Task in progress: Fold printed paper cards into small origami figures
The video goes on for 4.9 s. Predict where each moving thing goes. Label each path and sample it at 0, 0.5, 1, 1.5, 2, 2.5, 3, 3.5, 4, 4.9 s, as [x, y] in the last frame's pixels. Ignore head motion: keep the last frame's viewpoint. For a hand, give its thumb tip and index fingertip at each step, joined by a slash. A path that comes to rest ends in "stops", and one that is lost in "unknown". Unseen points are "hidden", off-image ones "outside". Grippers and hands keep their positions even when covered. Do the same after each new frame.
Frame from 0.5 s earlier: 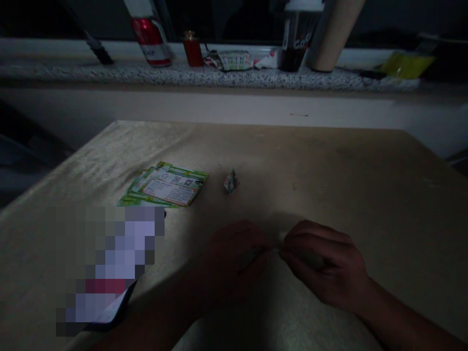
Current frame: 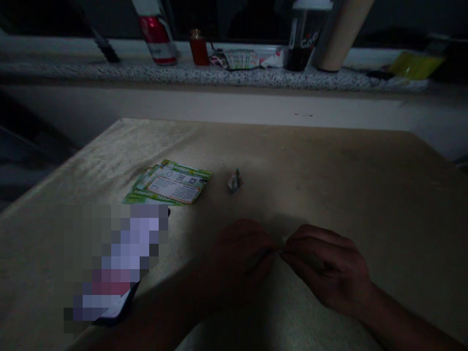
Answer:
partly folded printed paper card: [281, 252] [279, 245] [270, 233] [271, 229] [275, 229] [274, 227] [284, 230] [290, 242] [291, 246] [288, 249]
left hand: [275, 254]/[278, 254] [273, 249]/[278, 249] [265, 235]/[267, 220] [277, 247]/[273, 217] [275, 244]/[273, 217] [271, 244]/[272, 219] [268, 239]/[275, 225] [281, 248]/[291, 244] [284, 255]/[290, 246] [281, 264]/[289, 255]
right hand: [287, 259]/[285, 260] [287, 252]/[284, 257] [291, 241]/[290, 244] [284, 244]/[280, 237] [292, 244]/[287, 234] [294, 246]/[278, 239] [294, 235]/[281, 243] [300, 249]/[280, 258] [311, 268]/[287, 272] [286, 281]/[281, 260]

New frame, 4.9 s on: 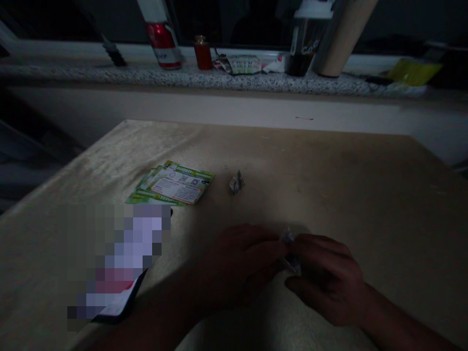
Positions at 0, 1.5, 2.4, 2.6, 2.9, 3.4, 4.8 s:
partly folded printed paper card: [289, 250] [282, 252] [287, 249] [287, 250] [286, 252] [283, 257] [284, 247]
left hand: [281, 264]/[290, 256] [290, 274]/[288, 241] [283, 254]/[282, 251] [282, 255]/[283, 253] [285, 255]/[290, 251] [280, 260]/[282, 234] [285, 259]/[279, 235]
right hand: [287, 281]/[282, 260] [290, 266]/[292, 250] [285, 259]/[286, 257] [285, 258]/[286, 260] [288, 259]/[288, 257] [290, 263]/[277, 251] [297, 253]/[298, 259]

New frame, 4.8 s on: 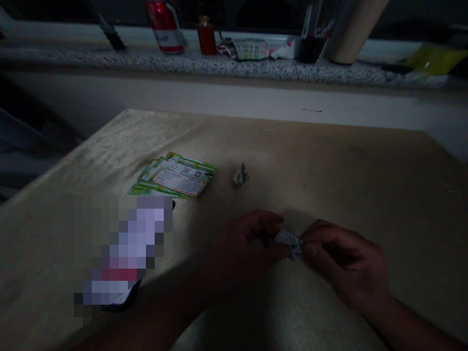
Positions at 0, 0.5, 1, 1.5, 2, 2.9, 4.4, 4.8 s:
partly folded printed paper card: [290, 243] [291, 249] [294, 251] [289, 249] [288, 248] [291, 256] [295, 255] [297, 262]
left hand: [290, 255]/[284, 230] [289, 254]/[287, 252] [296, 254]/[302, 263] [302, 280]/[295, 239] [301, 267]/[292, 243] [294, 255]/[292, 270] [298, 261]/[298, 268] [296, 265]/[287, 283]
right hand: [304, 249]/[304, 255] [303, 247]/[303, 259] [307, 248]/[308, 266] [302, 242]/[311, 266] [300, 240]/[309, 268] [301, 260]/[298, 271] [301, 252]/[312, 277] [298, 254]/[312, 276]

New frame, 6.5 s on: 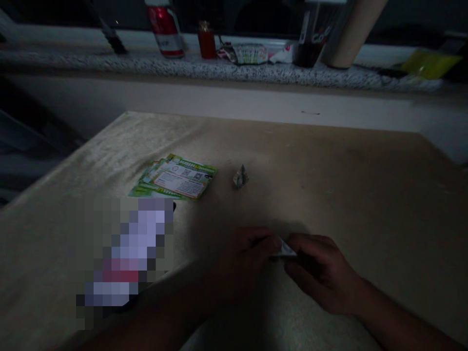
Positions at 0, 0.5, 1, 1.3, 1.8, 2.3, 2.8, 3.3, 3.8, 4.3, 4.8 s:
partly folded printed paper card: [285, 251] [284, 248] [280, 239] [278, 235] [277, 238] [275, 242] [280, 254] [287, 261] [285, 238] [286, 247] [290, 257]
left hand: [282, 243]/[273, 263] [280, 241]/[266, 266] [287, 243]/[274, 252] [285, 237]/[272, 250] [282, 235]/[275, 252] [278, 233]/[270, 246] [284, 243]/[270, 263] [295, 255]/[279, 275] [300, 242]/[295, 269] [289, 249]/[279, 268] [289, 246]/[283, 274]
right hand: [287, 264]/[292, 272] [289, 256]/[281, 254] [291, 247]/[289, 256] [288, 240]/[288, 254] [283, 243]/[284, 263] [281, 245]/[281, 268] [284, 255]/[293, 274] [291, 257]/[296, 279] [294, 239]/[297, 260] [298, 250]/[290, 275] [301, 262]/[296, 295]

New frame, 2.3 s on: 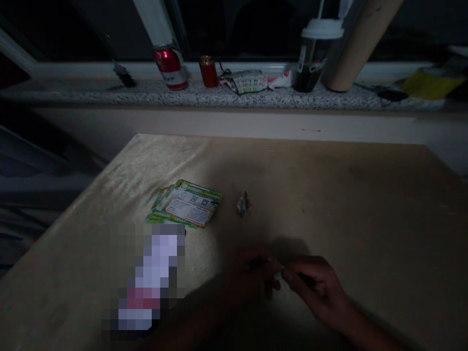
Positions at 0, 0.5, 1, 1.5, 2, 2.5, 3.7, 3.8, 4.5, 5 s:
partly folded printed paper card: [278, 270] [282, 284] [288, 293] [286, 270] [287, 280] [291, 292] [284, 286] [284, 283] [279, 261] [280, 255]
left hand: [280, 265]/[273, 274] [285, 279]/[273, 293] [295, 290]/[281, 306] [299, 280]/[295, 301] [289, 284]/[281, 299] [289, 284]/[285, 307] [286, 262]/[276, 302] [282, 261]/[275, 297] [272, 260]/[271, 272] [274, 254]/[273, 270]
right hand: [283, 274]/[283, 295] [285, 285]/[294, 302] [291, 290]/[297, 308] [295, 271]/[298, 289] [298, 285]/[291, 305] [300, 299]/[296, 325] [294, 298]/[295, 322] [292, 294]/[291, 314] [286, 269]/[291, 283] [285, 263]/[283, 253]

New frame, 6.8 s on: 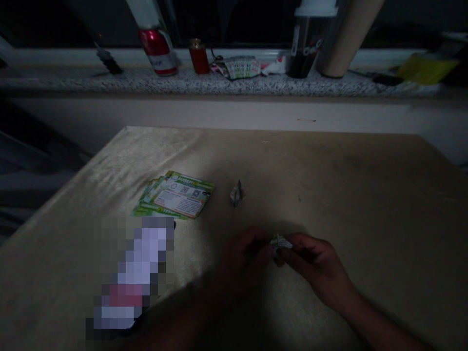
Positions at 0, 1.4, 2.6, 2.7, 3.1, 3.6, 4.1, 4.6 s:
partly folded printed paper card: [280, 244] [279, 248] [282, 277] [282, 280] [284, 274] [281, 288] [278, 259] [279, 256]
left hand: [274, 248]/[277, 250] [279, 255]/[274, 263] [288, 287]/[272, 267] [290, 292]/[273, 272] [280, 261]/[280, 271] [282, 274]/[279, 280] [282, 269]/[277, 258] [283, 268]/[275, 259]
right hand: [281, 252]/[282, 259] [280, 258]/[282, 269] [290, 287]/[285, 274] [290, 293]/[283, 281] [290, 270]/[282, 290] [284, 272]/[281, 308] [286, 267]/[276, 277] [281, 265]/[281, 278]

